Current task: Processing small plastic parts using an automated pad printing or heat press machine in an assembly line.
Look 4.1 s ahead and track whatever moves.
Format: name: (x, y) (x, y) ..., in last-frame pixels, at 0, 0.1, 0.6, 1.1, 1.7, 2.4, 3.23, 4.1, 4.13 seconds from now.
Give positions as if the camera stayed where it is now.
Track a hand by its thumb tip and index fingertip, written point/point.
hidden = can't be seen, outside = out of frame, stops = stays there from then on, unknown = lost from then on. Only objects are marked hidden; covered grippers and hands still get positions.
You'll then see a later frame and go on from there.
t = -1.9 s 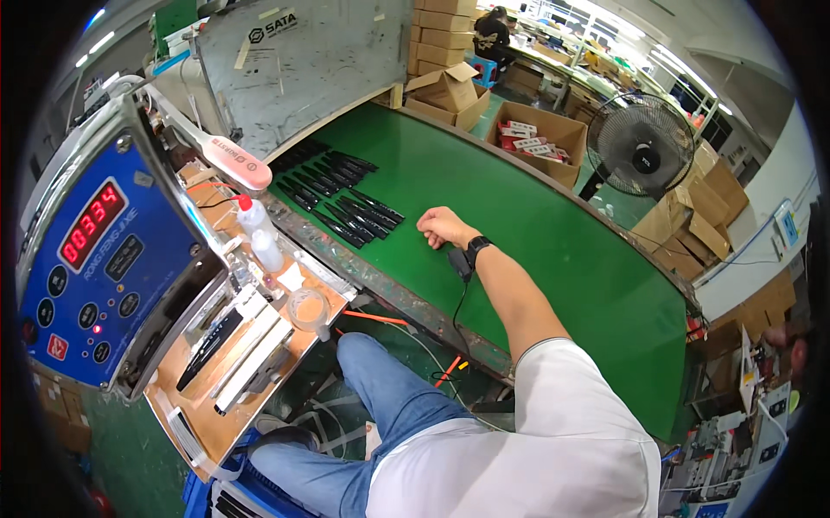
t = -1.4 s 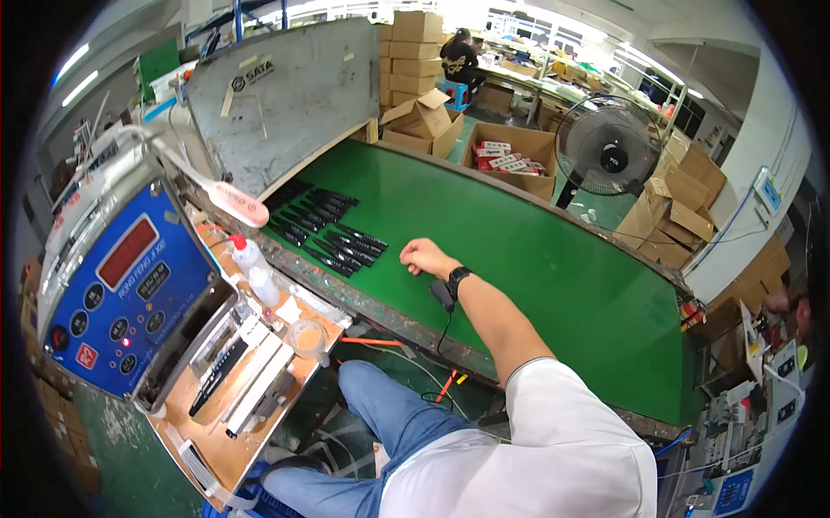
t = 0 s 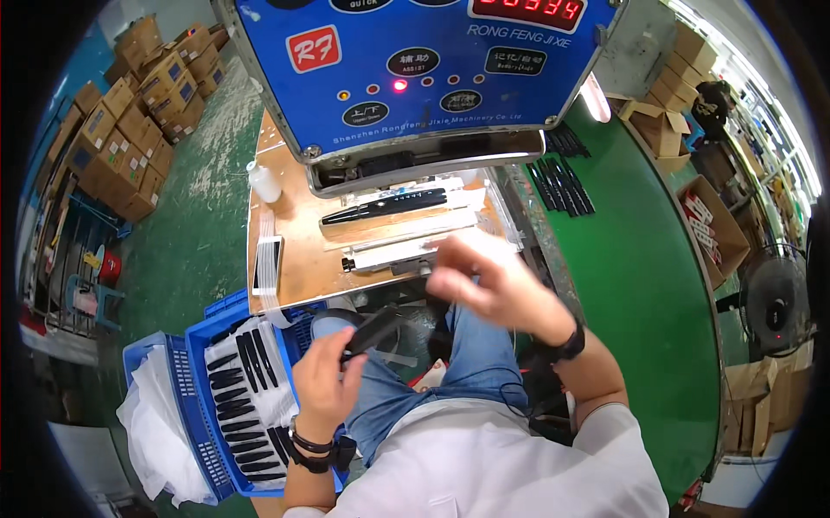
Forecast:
glossy black plastic shell: (385, 206) (385, 206) (516, 179) (606, 210) hidden hidden hidden hidden hidden
glossy black plastic shell: (367, 334) (341, 326) (380, 206) (381, 209) (381, 209) (381, 209) (617, 193) hidden hidden
glossy black plastic shell: hidden hidden hidden hidden (247, 360) (244, 353) (405, 206) (445, 185) (445, 185)
glossy black plastic shell: hidden hidden hidden hidden (242, 365) (242, 365) (242, 365) (254, 350) (248, 351)
left hand: (363, 360)/(353, 334) (343, 352)/(329, 326) (356, 228)/(349, 199) (328, 286)/(314, 256) (263, 393)/(260, 391) (253, 367)/(247, 364) (388, 236)/(381, 205) (257, 358)/(253, 362) (252, 360)/(248, 362)
right hand: (436, 282)/(428, 254) (447, 210)/(451, 184) (530, 197)/(534, 177) (613, 228)/(621, 228) (613, 197)/(618, 182) (493, 209)/(485, 186) (626, 215)/(632, 213) (611, 209)/(608, 202) (603, 206)/(601, 198)

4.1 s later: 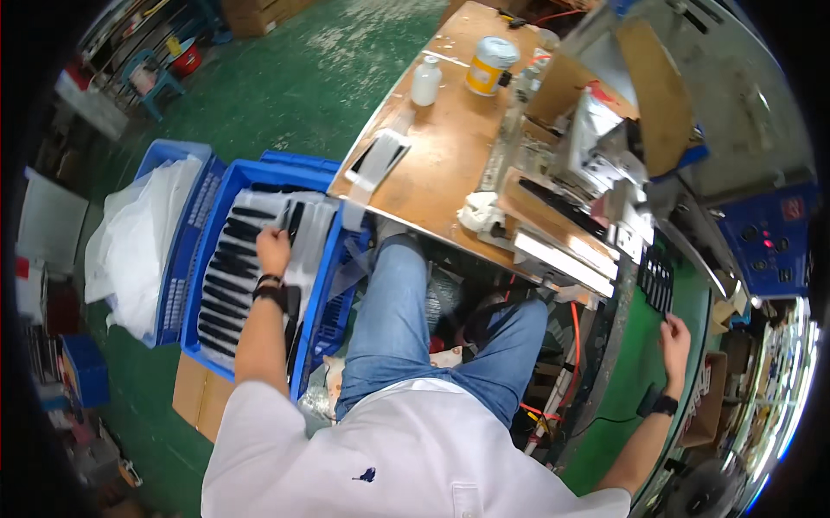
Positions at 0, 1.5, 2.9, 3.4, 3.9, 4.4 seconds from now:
glossy black plastic shell: (563, 208) (655, 306) hidden hidden hidden hidden
glossy black plastic shell: (284, 220) hidden (622, 232) (673, 332) hidden hidden
glossy black plastic shell: (294, 223) (279, 228) (474, 180) (539, 199) (576, 197) (576, 197)
left hand: (283, 232)/(277, 230) (276, 227)/(268, 223) (476, 201)/(484, 175) (542, 233)/(568, 207) (238, 338)/(231, 332) (258, 335)/(254, 337)
right hand: (664, 324)/(666, 316) (660, 319)/(661, 318) (612, 257)/(624, 240) (659, 348)/(660, 354) (676, 310)/(677, 311) (684, 310)/(685, 306)

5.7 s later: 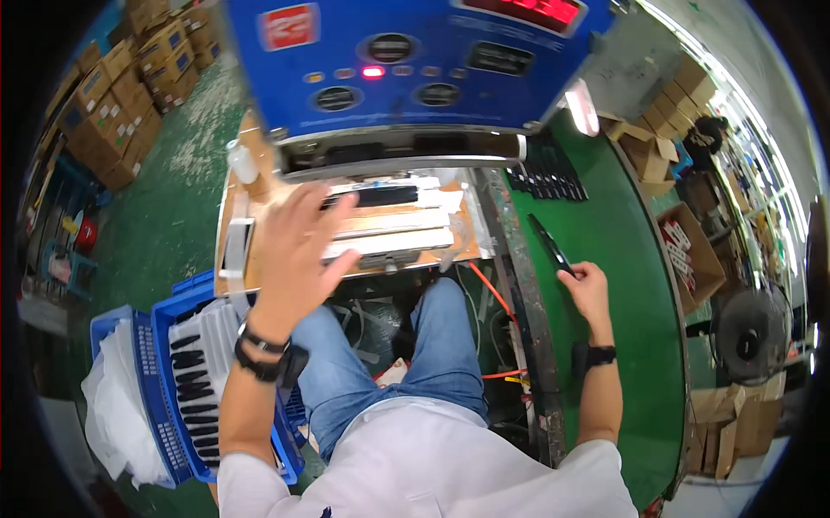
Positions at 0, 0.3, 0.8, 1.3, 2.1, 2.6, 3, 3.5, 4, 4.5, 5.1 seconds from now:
glossy black plastic shell: (551, 246) (535, 235) (530, 224) (529, 224) (527, 223) (527, 223) (527, 223) (527, 223) (527, 223) (527, 223) hidden
glossy black plastic shell: (370, 197) (352, 202) (352, 202) (365, 197) (559, 249) (551, 226) hidden hidden hidden (539, 221) hidden
glossy black plastic shell: hidden hidden (246, 433) (203, 336) (352, 200) (352, 200) (352, 200) (360, 198) (541, 224) (555, 243) hidden
glossy black plastic shell: (256, 441) (256, 441) (256, 441) hidden hidden (258, 433) (249, 436) (190, 382) (362, 195) (345, 201) (345, 201)
left hand: (340, 245)/(337, 207) (220, 388)/(212, 384) (248, 439)/(242, 440) (215, 349)/(203, 338) (286, 279)/(273, 252) (267, 443)/(260, 448) (260, 443)/(254, 447) (201, 389)/(189, 383) (349, 215)/(348, 183) (296, 290)/(274, 264) (265, 434)/(262, 436)
right hand: (560, 273)/(569, 271) (538, 262)/(551, 257) (531, 240)/(540, 227) (409, 206)/(408, 180) (570, 276)/(576, 273) (567, 261)/(572, 241) (514, 225)/(511, 203) (404, 210)/(406, 185) (554, 253)/(560, 239) (571, 269)/(579, 262) (573, 229)/(575, 214)

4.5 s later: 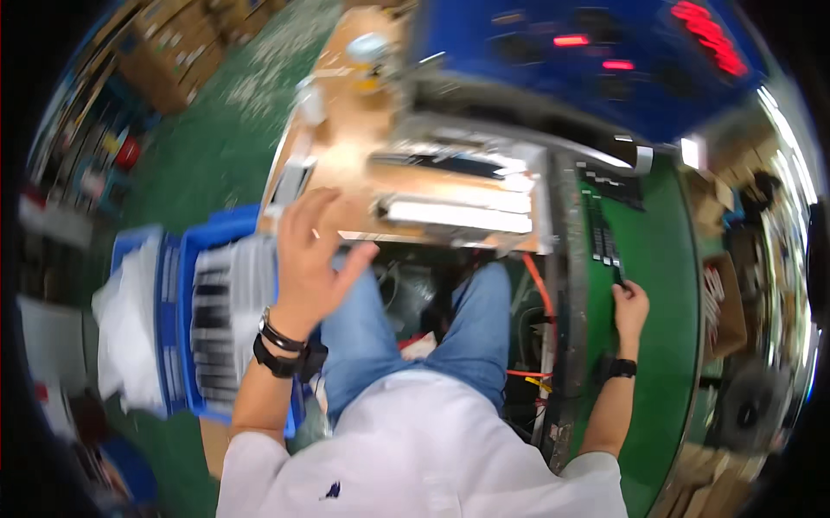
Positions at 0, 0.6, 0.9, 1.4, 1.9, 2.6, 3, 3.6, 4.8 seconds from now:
glossy black plastic shell: (438, 164) (438, 164) (438, 164) (450, 161) (608, 219) (622, 235) hidden hidden hidden
glossy black plastic shell: hidden (276, 369) (281, 358) (228, 283) (462, 161) (451, 156) (451, 156) (451, 156) (452, 163)
glossy black plastic shell: hidden hidden hidden hidden hidden hidden hidden (277, 371) (250, 327)
left hand: (362, 239)/(345, 206) (276, 373)/(272, 374) (281, 372)/(277, 373) (234, 298)/(224, 284) (441, 183)/(448, 150) (276, 359)/(277, 361) (287, 379)/(282, 378) (279, 383)/(274, 384) (248, 344)/(242, 338)
right hand: (620, 289)/(629, 284) (633, 251)/(638, 237) (613, 235)/(614, 219) (507, 188)/(508, 165) (619, 257)/(627, 246) (637, 266)/(643, 256) (642, 249)/(650, 237) (587, 194)/(591, 168) (506, 187)/(510, 164)

